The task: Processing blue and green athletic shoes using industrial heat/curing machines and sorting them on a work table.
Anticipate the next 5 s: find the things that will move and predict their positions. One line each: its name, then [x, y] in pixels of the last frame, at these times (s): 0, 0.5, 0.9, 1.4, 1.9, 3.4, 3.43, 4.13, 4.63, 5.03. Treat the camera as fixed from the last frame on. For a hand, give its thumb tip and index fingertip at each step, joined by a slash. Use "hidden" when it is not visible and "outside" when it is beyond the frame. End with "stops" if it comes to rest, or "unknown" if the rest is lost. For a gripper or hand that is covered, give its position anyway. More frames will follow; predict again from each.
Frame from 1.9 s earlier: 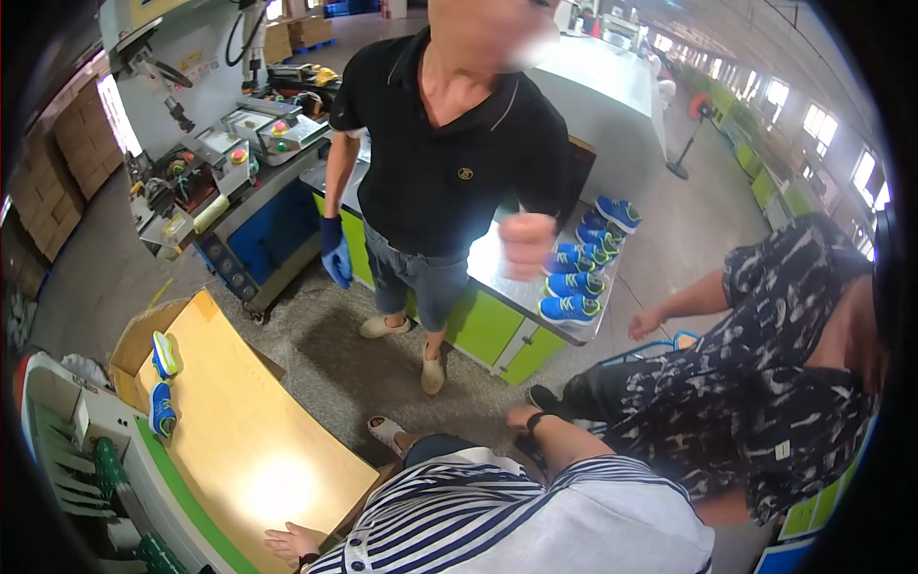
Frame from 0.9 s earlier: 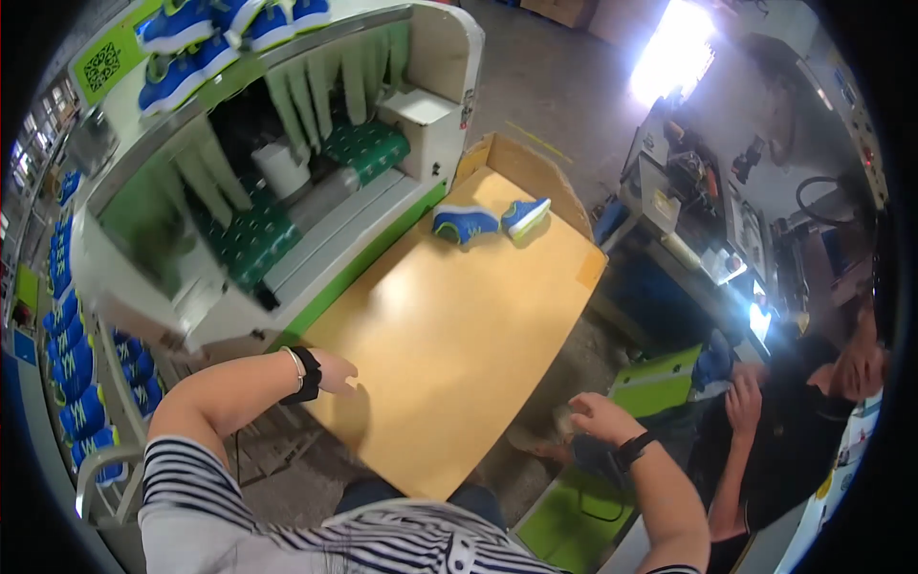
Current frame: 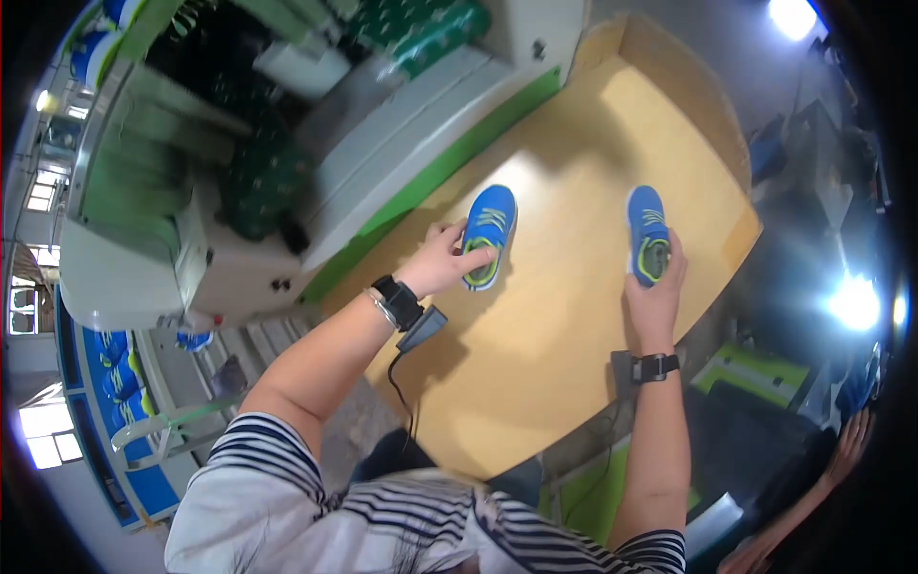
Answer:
blue and green athletic shoe: [489, 237] [478, 235] [210, 192] [185, 182] [185, 182] [185, 182] [185, 182] hidden hidden hidden
blue and green athletic shoe: [648, 234] [525, 314] [415, 137] [258, 41] [258, 41] [258, 41] [258, 41] hidden hidden hidden
left hand: [494, 257]/[467, 216] [498, 277]/[478, 216] [268, 217]/[205, 184] [359, 251]/[291, 184] [453, 314]/[464, 263] [439, 328]/[449, 266] [443, 333]/[454, 269] unknown
right hand: [640, 273]/[674, 236] [508, 341]/[565, 323] [460, 189]/[538, 134] [476, 184]/[503, 127] [483, 473]/[521, 471] [454, 486]/[454, 488] [453, 488]/[453, 489] [453, 496]/[448, 497] [454, 495]/[447, 497] [448, 483]/[440, 490]

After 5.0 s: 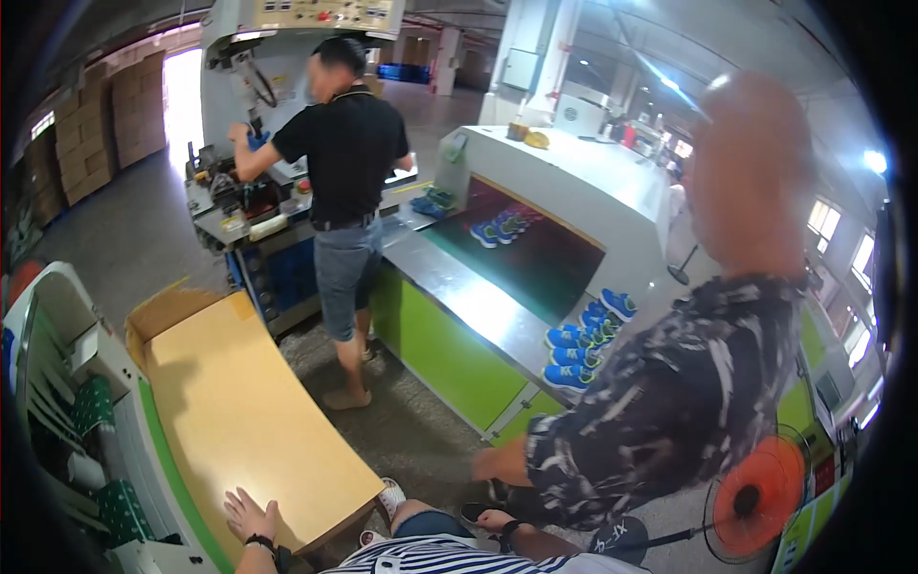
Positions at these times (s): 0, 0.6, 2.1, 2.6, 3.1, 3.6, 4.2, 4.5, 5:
left hand: [277, 510]/[236, 491] [285, 526]/[280, 539] [297, 544]/[301, 540] [304, 550]/[315, 547] [312, 555]/[332, 559] [324, 554]/[300, 564] [354, 547]/[298, 560] [351, 553]/[301, 569] [341, 564]/outside
right hand: [472, 523]/[484, 528] [518, 499]/[515, 492] [566, 561]/[568, 558] [583, 568]/[585, 564] [619, 552]/[619, 551] [579, 546]/[580, 542] [593, 523]/[594, 521] [564, 522]/[565, 522] [573, 537]/[571, 542]

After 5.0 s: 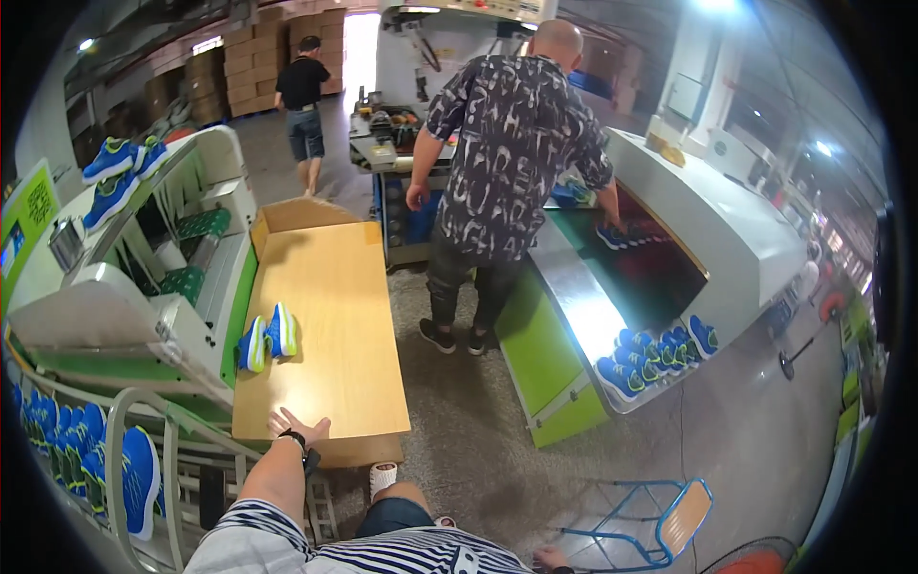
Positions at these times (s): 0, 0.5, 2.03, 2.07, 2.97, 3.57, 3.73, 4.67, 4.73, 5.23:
right hand: [535, 554]/[531, 559] [529, 564]/[530, 566] [568, 572]/[567, 572] [567, 571]/[567, 572] [540, 569]/[541, 572] [503, 556]/[504, 559] [500, 556]/[502, 560] outside [550, 568]/[550, 569] outside

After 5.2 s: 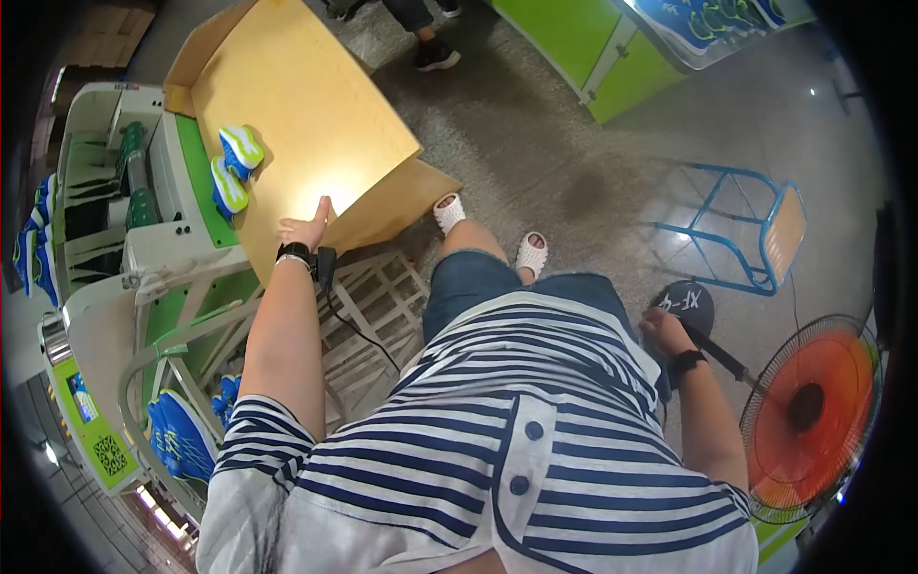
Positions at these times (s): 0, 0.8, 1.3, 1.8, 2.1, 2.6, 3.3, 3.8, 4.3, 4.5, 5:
left hand: [329, 200]/[279, 221] [398, 397]/[400, 395] [409, 394]/[416, 365] [384, 384]/[390, 366] [363, 308]/[359, 288] [387, 387]/[396, 385] [449, 262]/[466, 246] [404, 309]/[424, 288] [376, 353]/[395, 330] [376, 363]/[393, 339] [393, 382]/[406, 357]
right hand: [642, 324]/[646, 316] [665, 436]/[654, 430] [664, 395]/[658, 364] [647, 389]/[642, 373] [657, 341]/[660, 342] [666, 397]/[660, 382] [634, 378]/[623, 378] [629, 387]/[615, 376] [634, 401]/[623, 401] [638, 381]/[624, 389] [628, 339]/[617, 349]

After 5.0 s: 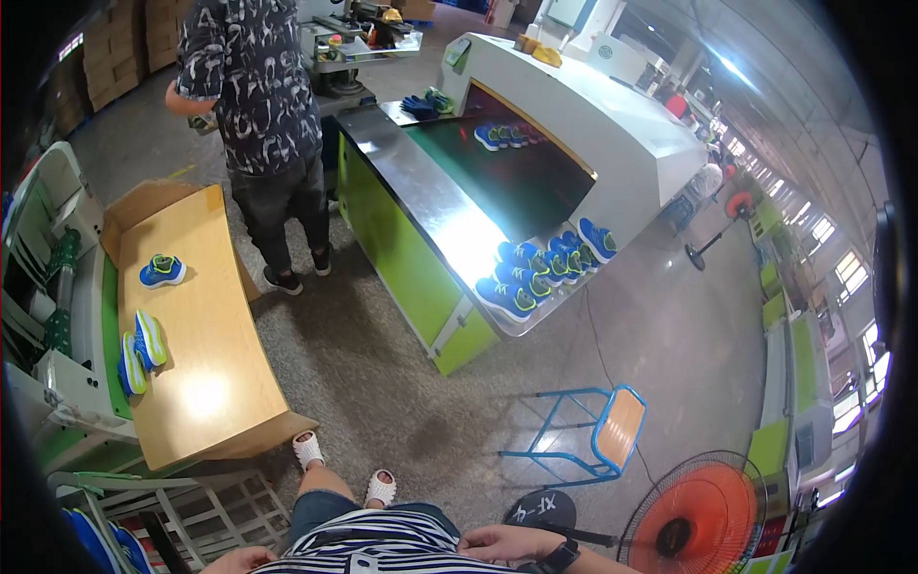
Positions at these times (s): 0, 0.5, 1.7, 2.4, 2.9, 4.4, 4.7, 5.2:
blue and green athletic shoe: hidden hidden [155, 253] [155, 253] [156, 255] [187, 339] [191, 368] [195, 369]
left hand: [277, 573]/[284, 559] [273, 557]/[286, 549] [307, 543]/[304, 547] [216, 403]/[196, 386] [222, 422]/[198, 403] [291, 462]/[304, 457] [309, 475]/[317, 475] [298, 500]/[306, 505]
right hand: [464, 551]/[459, 559] [453, 543]/[447, 552] [452, 470]/[456, 469] [298, 354]/[302, 351] [176, 259]/[176, 243] [218, 332]/[193, 326] [227, 364]/[199, 359] [198, 362]/[186, 366]

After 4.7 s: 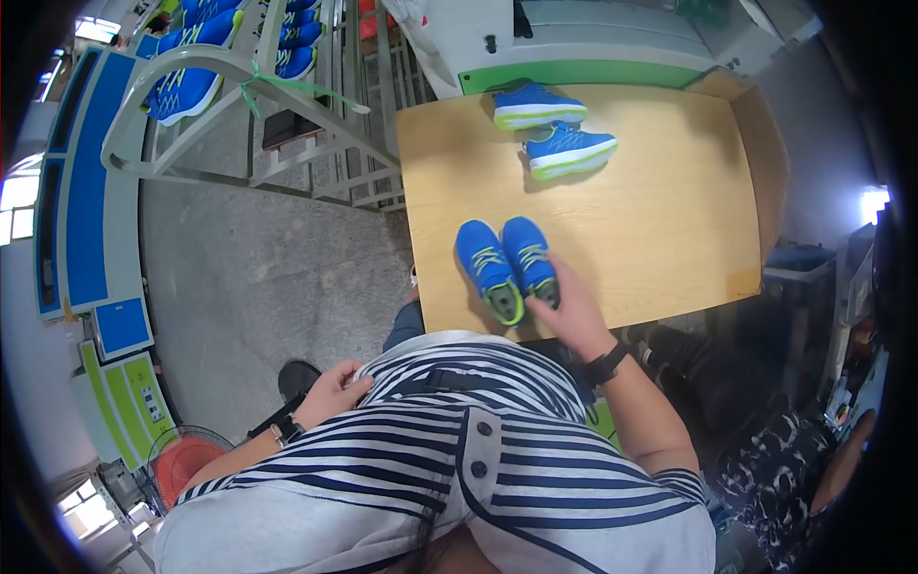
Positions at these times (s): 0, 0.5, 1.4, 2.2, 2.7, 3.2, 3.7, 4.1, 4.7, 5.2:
blue and green athletic shoe: [538, 106] [538, 106] [585, 145] [456, 146] [541, 70] outside stops
blue and green athletic shoe: [569, 152] [569, 152] [569, 152] [568, 146] [572, 136] outside outside stops
blue and green athletic shoe: hidden hidden [697, 173] [697, 173] [697, 173] [697, 173] [700, 161] [652, 231] [675, 225] [642, 236]
left hand: [368, 379]/[372, 377] [362, 323]/[357, 325] [563, 168]/[562, 138] [458, 183]/[447, 136] [536, 84]/[519, 44] outside [431, 186]/[408, 159] [438, 203]/[444, 209] [459, 191]/[452, 189] [490, 185]/[487, 200]
right hand: [535, 301]/[554, 253] [548, 251]/[548, 227] [579, 282]/[606, 249] [571, 166]/[607, 145] [561, 161]/[588, 126] outside [699, 195]/[719, 162] [645, 266]/[666, 230] [661, 240]/[693, 213] [620, 336]/[649, 325]

